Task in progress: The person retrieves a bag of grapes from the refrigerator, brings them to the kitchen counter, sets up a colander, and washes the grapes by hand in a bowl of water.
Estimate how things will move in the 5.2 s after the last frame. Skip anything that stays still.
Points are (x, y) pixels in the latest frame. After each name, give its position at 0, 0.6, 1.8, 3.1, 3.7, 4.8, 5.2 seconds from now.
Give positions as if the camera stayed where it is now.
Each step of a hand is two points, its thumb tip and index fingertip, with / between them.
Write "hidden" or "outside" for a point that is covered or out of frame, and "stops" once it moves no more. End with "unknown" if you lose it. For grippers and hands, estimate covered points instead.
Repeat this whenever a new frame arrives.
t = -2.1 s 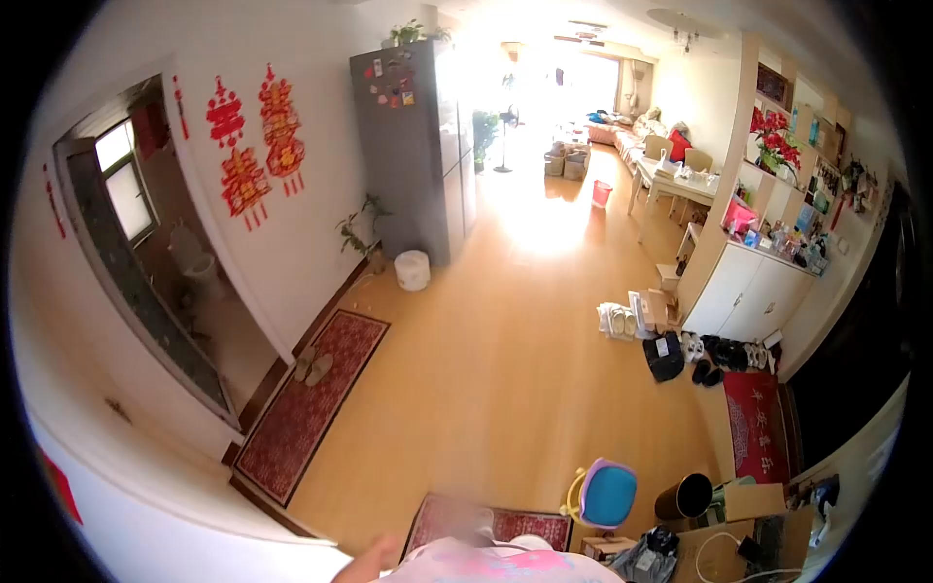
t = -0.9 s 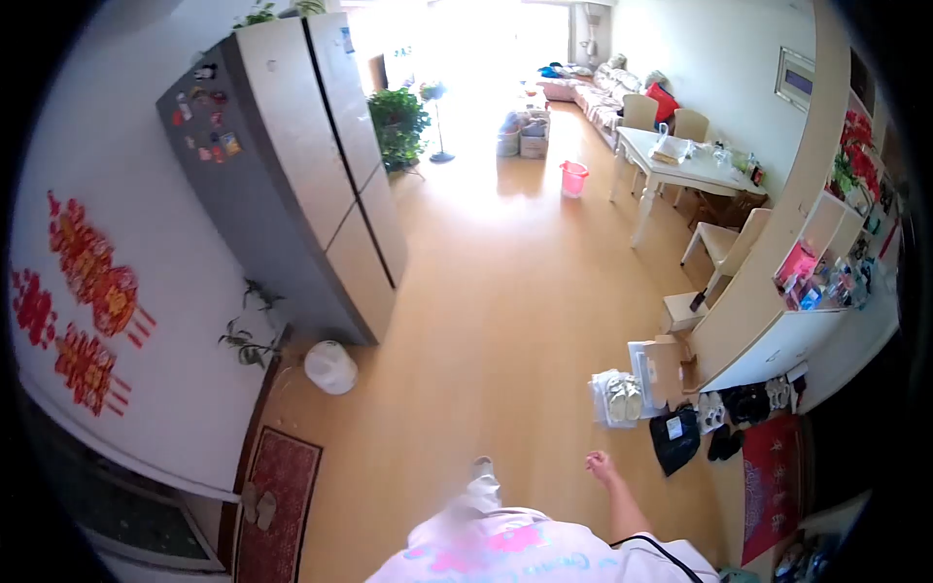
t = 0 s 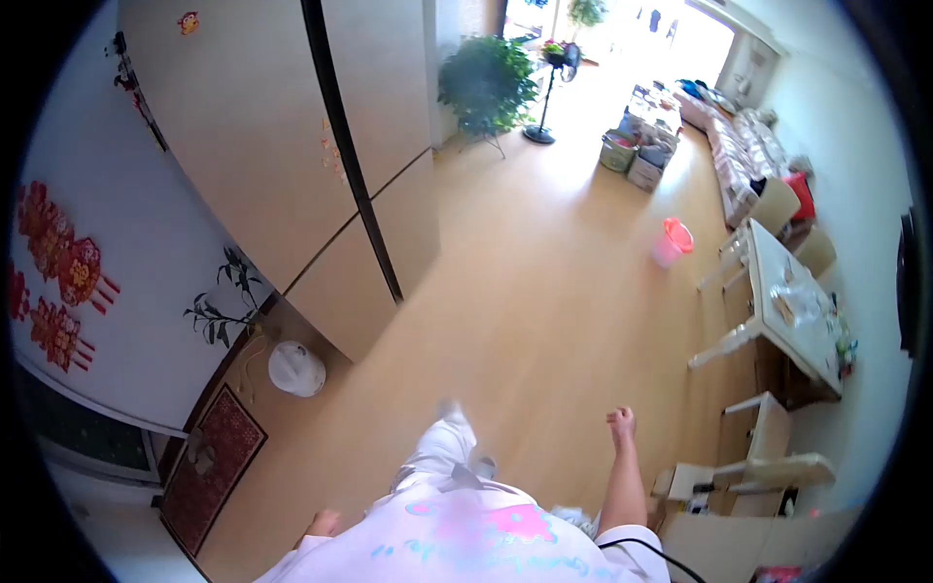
upper left refrigerator door: (251, 131) (251, 131) (233, 175) (116, 317) (116, 317) (254, 104) (250, 100)
clear plastic bag of yellow-green fruit: hidden hidden (288, 102) (255, 145) (271, 136) (428, 136) (461, 126)
left hand: (346, 501)/(346, 503) (367, 201)/(365, 197) (374, 190)/(360, 203) (217, 320)/(213, 338) (227, 327)/(222, 342) (358, 173)/(352, 179) (331, 141)/(327, 148)
right hand: (614, 408)/(613, 405) (576, 371)/(574, 374) (404, 209)/(405, 216) (241, 142)/(248, 135) (271, 138)/(270, 140) (426, 129)/(424, 132) (463, 113)/(462, 113)

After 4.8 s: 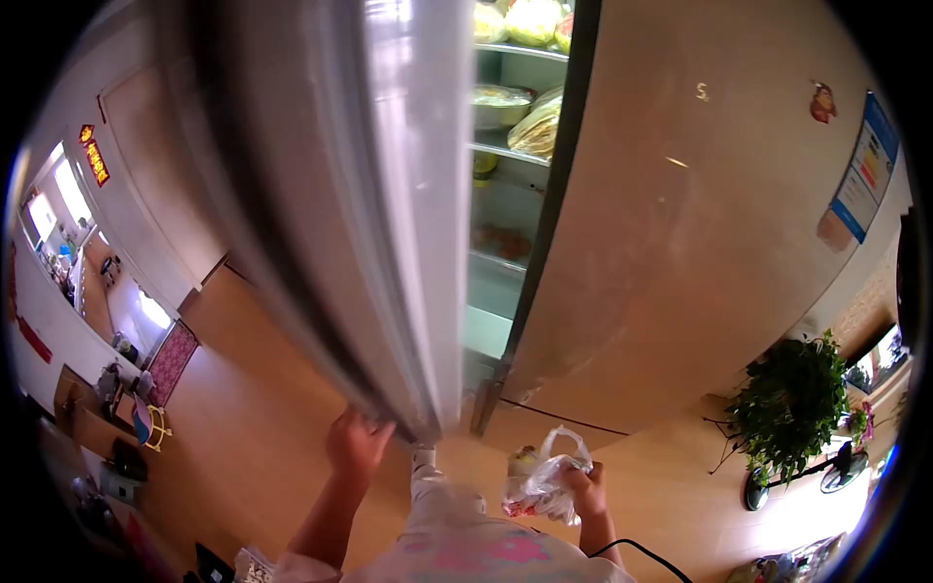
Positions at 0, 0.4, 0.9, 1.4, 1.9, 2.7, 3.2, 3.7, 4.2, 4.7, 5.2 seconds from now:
upper left refrigerator door: (335, 219) (383, 190) (389, 138) (389, 138) hidden hidden hidden hidden hidden hidden hidden
clear plastic bag of yellow-green fruit: (542, 485) (612, 509) (579, 507) (439, 474) (219, 444) (145, 325) (118, 306) (114, 269) (90, 271) (85, 266) (90, 256)
left hand: (386, 421)/(368, 417) (484, 337)/(469, 337) (487, 462)/(477, 460) (313, 548)/(320, 550) outside (202, 477)/(208, 478) (160, 440)/(164, 442) (111, 349)/(114, 351) (108, 369)/(111, 372) (97, 327)/(99, 330) (88, 296)/(89, 299)
right hand: (567, 474)/(560, 472) (638, 503)/(646, 497) (592, 496)/(584, 497) (451, 460)/(449, 463) (237, 431)/(239, 435) (156, 321)/(157, 323) (130, 298)/(130, 300) (123, 261)/(125, 261) (98, 268)/(98, 270) (92, 264)/(91, 265) (95, 254)/(96, 255)

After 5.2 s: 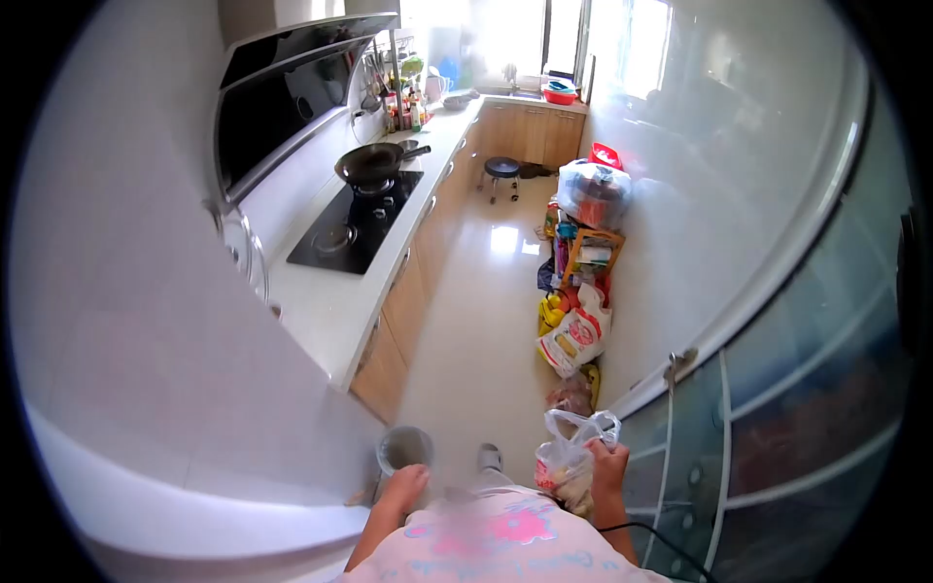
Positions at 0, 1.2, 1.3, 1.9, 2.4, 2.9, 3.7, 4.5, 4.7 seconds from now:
clear plastic bag of yellow-green fruit: (571, 466) (492, 181) (492, 171) (494, 125) (486, 109) (461, 103) (450, 112) (450, 119) (450, 119)
left hand: (427, 476)/(424, 470) (490, 143)/(490, 138) (490, 134)/(489, 132) (480, 94)/(478, 95) (475, 81)/(471, 79) (452, 75)/(451, 76) (437, 90)/(435, 90) (454, 104)/(452, 107) (495, 138)/(494, 140)
right hand: (593, 444)/(589, 448) (494, 135)/(493, 137) (495, 125)/(494, 129) (503, 92)/(500, 95) (497, 82)/(494, 83) (474, 80)/(473, 80) (455, 84)/(458, 86) (481, 95)/(479, 95) (498, 117)/(497, 118)

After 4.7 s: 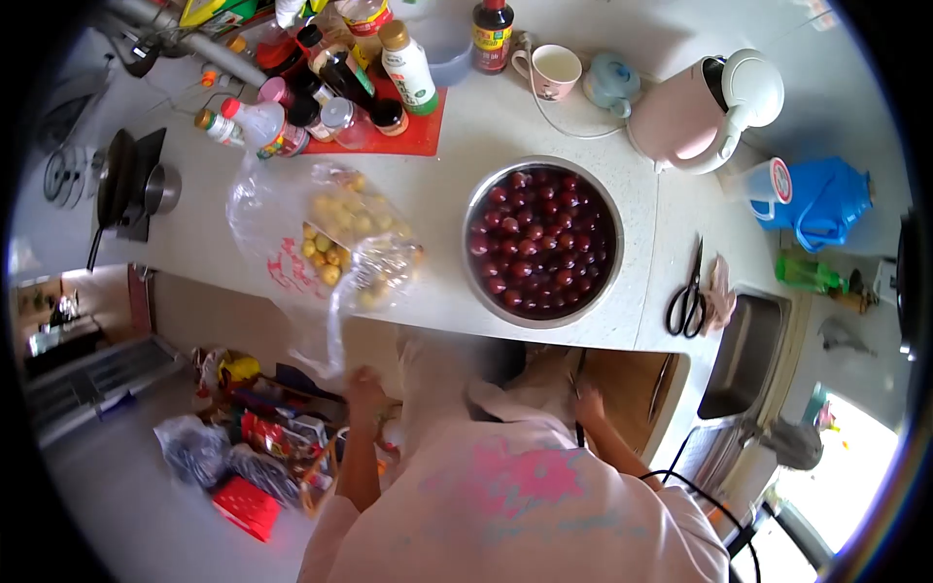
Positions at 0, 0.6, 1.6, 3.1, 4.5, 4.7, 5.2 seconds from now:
left hand: (373, 378)/(366, 372) (395, 444)/(392, 442) (416, 326)/(377, 305) (454, 327)/(455, 319) (578, 418)/(588, 417) (612, 433)/(615, 435) (617, 493)/(619, 495)
right hand: (567, 396)/(572, 389) (555, 453)/(553, 453) (503, 331)/(510, 325) (497, 290)/(499, 280) (620, 473)/(628, 476) (613, 521)/(618, 525) outside

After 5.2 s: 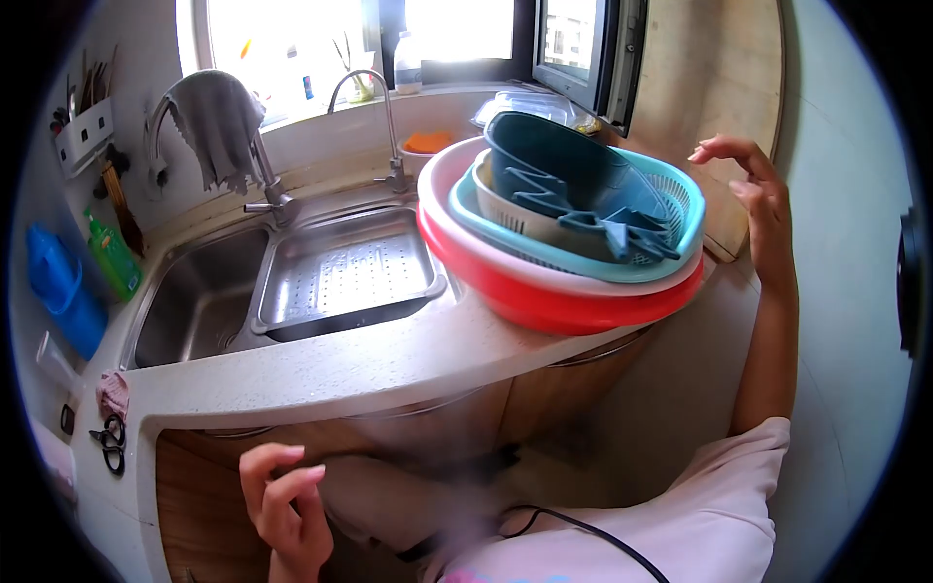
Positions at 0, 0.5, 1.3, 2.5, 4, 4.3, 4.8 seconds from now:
turquoise plastic colander: (590, 219) (619, 213) (711, 120) (52, 182) (53, 433) stops
dark teal pineapple-shaped bowl: (571, 178) (585, 190) (497, 38) hidden hidden hidden hidden
small cream plastic strainer basket: (539, 219) (551, 175) (574, 83) (410, 475) hidden hidden hidden
left hand: (307, 477)/(309, 471) (503, 209)/(534, 174) (434, 114)/(411, 88) unknown
right hand: (742, 183)/(713, 152) (690, 163)/(692, 192) (802, 175)/(784, 166) unknown

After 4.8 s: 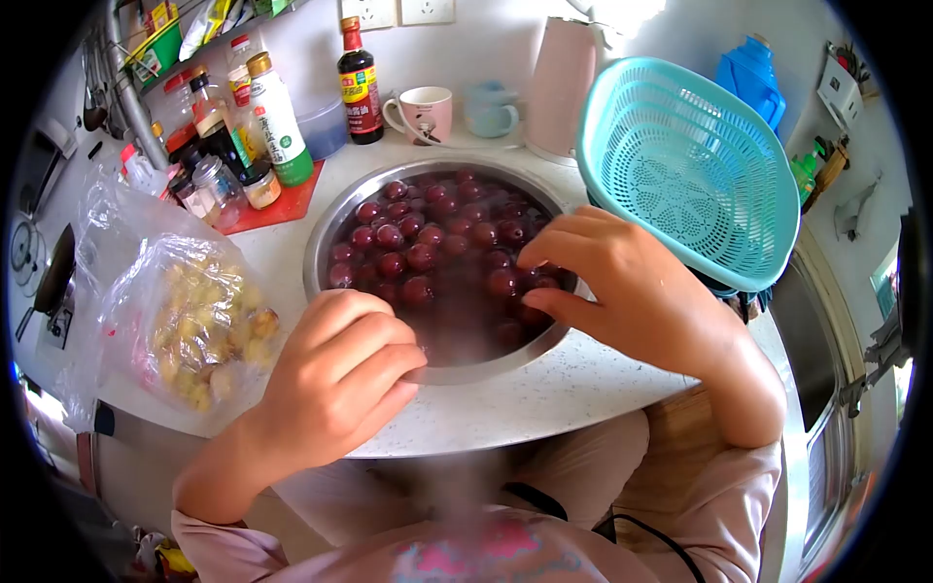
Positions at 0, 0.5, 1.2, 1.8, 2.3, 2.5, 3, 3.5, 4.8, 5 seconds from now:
dark red grape: hidden hidden hidden hidden hidden hidden hidden (456, 285) (435, 256) (427, 257)
left hand: (406, 378)/(415, 359) (423, 409)/(417, 383) (409, 321)/(397, 285) (408, 295)/(413, 274) (403, 299)/(420, 258) (410, 310)/(422, 257) (427, 255)/(432, 249) (449, 306)/(457, 263) (430, 277)/(437, 227) (429, 279)/(432, 238)
right hand: (547, 302)/(538, 263) (517, 309)/(503, 277) (487, 286)/(491, 265) (466, 299)/(472, 291) (473, 300)/(467, 282) (478, 298)/(462, 274) (482, 299)/(464, 284) (483, 290)/(457, 253) (478, 256)/(461, 216) (472, 279)/(470, 276)

